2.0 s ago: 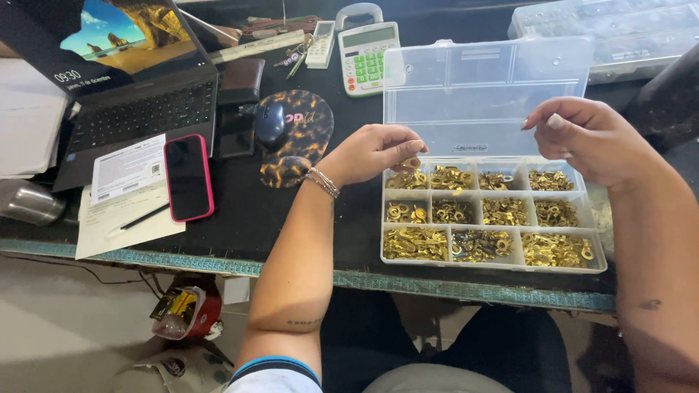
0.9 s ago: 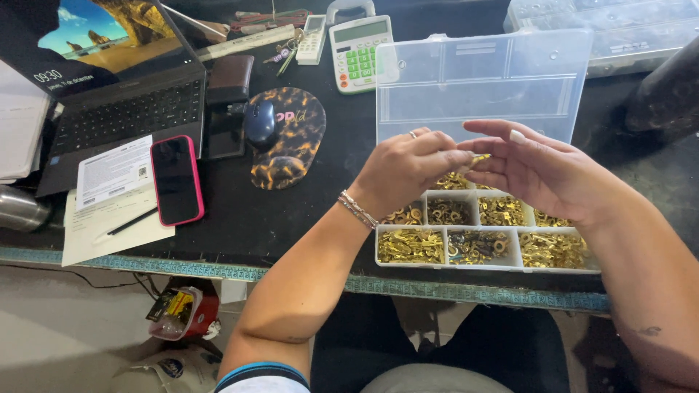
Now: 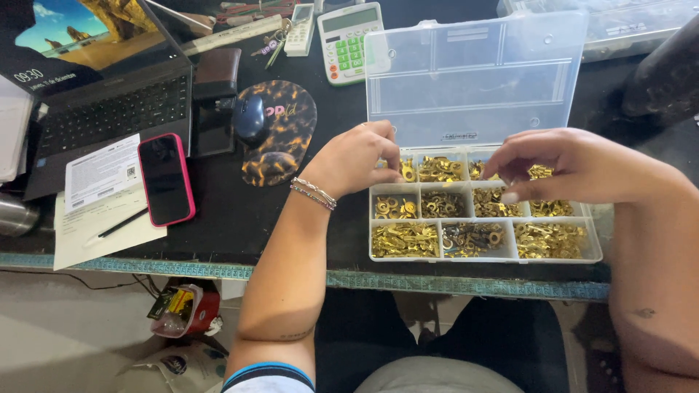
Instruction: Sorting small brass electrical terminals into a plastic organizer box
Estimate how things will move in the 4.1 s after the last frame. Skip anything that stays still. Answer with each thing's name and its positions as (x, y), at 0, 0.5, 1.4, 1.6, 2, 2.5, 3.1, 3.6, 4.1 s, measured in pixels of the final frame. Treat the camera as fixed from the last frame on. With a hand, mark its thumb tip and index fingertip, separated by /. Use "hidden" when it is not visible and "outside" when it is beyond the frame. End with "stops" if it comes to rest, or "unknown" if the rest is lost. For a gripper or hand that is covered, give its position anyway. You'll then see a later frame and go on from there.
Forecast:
left hand: (399, 179)/(390, 177) (408, 171)/(410, 160) (446, 180)/(454, 165) (449, 176)/(453, 162) (452, 181)/(460, 165) (441, 173)/(439, 163) (441, 165)/(433, 162) (428, 166)/(444, 162) (451, 187)/(461, 140)
right hand: (508, 201)/(485, 182) (490, 174)/(478, 162) (503, 160)/(500, 144) (501, 161)/(499, 146) (499, 174)/(485, 163) (493, 168)/(488, 169) (495, 168)/(494, 163) (512, 170)/(510, 161) (533, 152)/(534, 151)

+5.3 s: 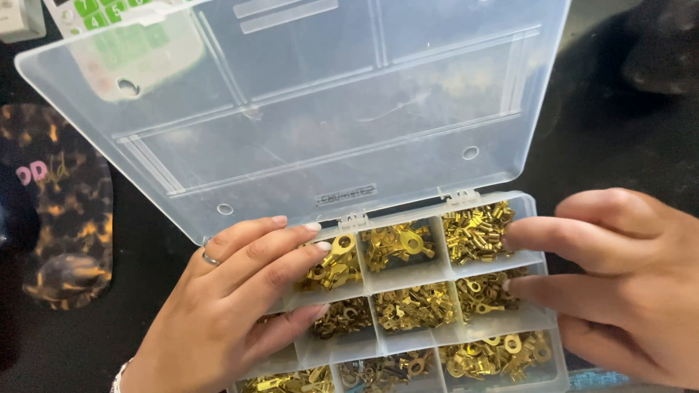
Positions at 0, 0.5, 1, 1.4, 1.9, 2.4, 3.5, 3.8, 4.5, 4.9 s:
right hand: (544, 311)/(510, 292) (549, 309)/(481, 285) (557, 315)/(529, 317) (555, 342)/(541, 322) (558, 340)/(552, 345) (531, 382)/(489, 305) (606, 347)/(500, 239) (585, 326)/(510, 219) outside/(423, 313) outside/(432, 302)

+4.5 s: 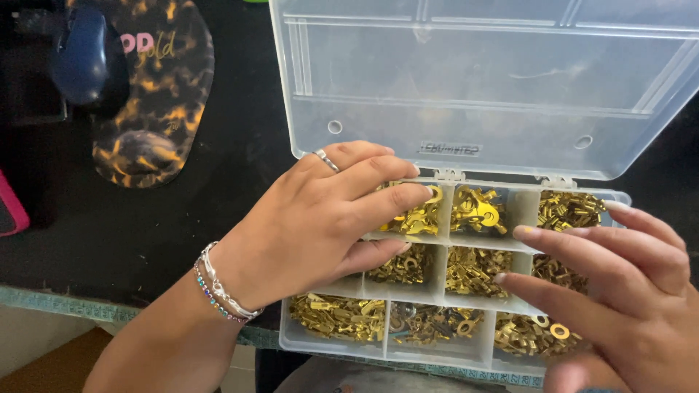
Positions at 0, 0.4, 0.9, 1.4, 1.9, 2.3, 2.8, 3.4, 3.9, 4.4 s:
left hand: (400, 241)/(418, 197) (404, 238)/(422, 199) (402, 234)/(423, 198) (399, 215)/(431, 201) (395, 365)/(427, 269) (393, 349)/(392, 261) (388, 340)/(370, 272) (406, 340)/(414, 231) (393, 342)/(387, 274) (394, 358)/(418, 302)
right hand: (561, 392)/(502, 278) (546, 368)/(510, 272) (542, 363)/(511, 271) (534, 380)/(499, 283) (545, 367)/(511, 278) (546, 354)/(513, 275) (559, 347)/(521, 281) (558, 350)/(521, 278) (555, 359)/(528, 281) (576, 376)/(553, 343)

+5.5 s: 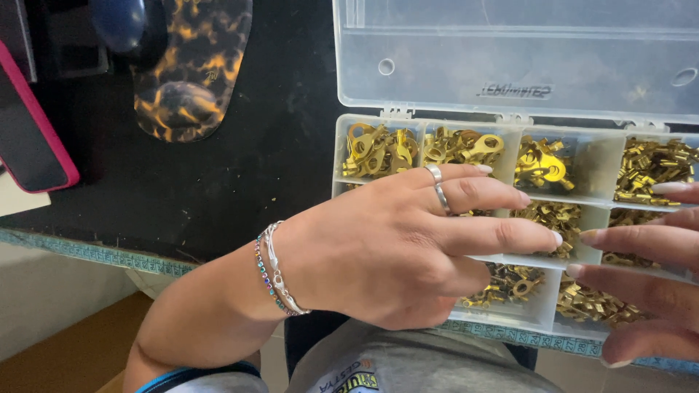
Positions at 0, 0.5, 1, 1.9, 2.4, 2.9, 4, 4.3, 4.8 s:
left hand: (478, 282)/(454, 286) (473, 290)/(450, 291) (466, 300)/(447, 298) (470, 312)/(440, 302) (463, 287)/(434, 293) (489, 254)/(449, 273) (459, 350)/(463, 287) (458, 373)/(500, 275) outside/(523, 287)
right hand: (612, 363)/(580, 269) (612, 361)/(580, 268) (610, 363)/(577, 265) (607, 361)/(577, 264) (607, 361)/(580, 265) (609, 362)/(582, 264) (607, 370)/(578, 269) (606, 372)/(573, 271) (608, 376)/(576, 273)

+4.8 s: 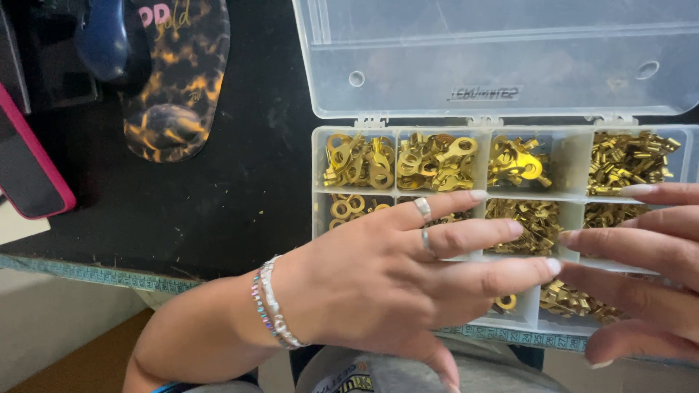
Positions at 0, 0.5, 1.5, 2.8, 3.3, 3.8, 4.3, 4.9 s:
left hand: outside/(499, 284) (439, 379)/(532, 250) (456, 358)/(498, 286) (417, 268)/(366, 260) (375, 275)/(427, 241) (412, 337)/(430, 294) (431, 360)/(447, 299) (418, 355)/(461, 291)
right hand: (594, 370)/(556, 267) (593, 371)/(555, 271) (599, 349)/(564, 256) unknown

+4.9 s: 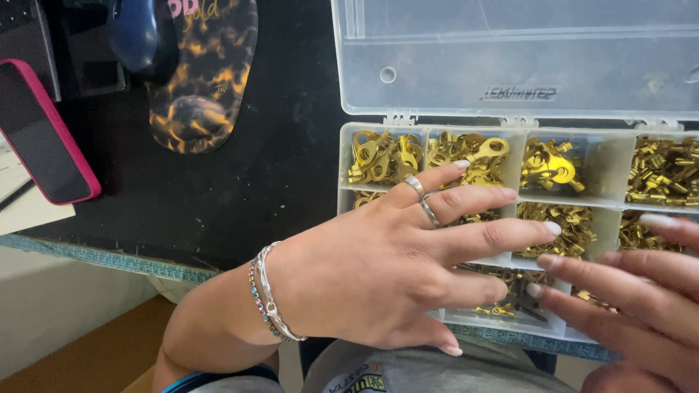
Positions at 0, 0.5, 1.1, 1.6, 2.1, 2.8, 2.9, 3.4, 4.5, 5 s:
left hand: (444, 355)/(492, 293) (456, 355)/(489, 289) (454, 357)/(512, 276) (462, 364)/(498, 298) (459, 371)/(505, 284) (497, 337)/(513, 247) (442, 220)/(481, 198) (430, 114)/(440, 96) (578, 303)/(569, 300) (576, 316)/(582, 307)
right hand: (582, 389)/(540, 290) outside/(540, 308) outside/(541, 300) (583, 387)/(547, 285) outside/(548, 285) (583, 385)/(540, 300) (583, 384)/(540, 300) (601, 290)/(547, 284) outside/(555, 304) (609, 382)/(581, 297)

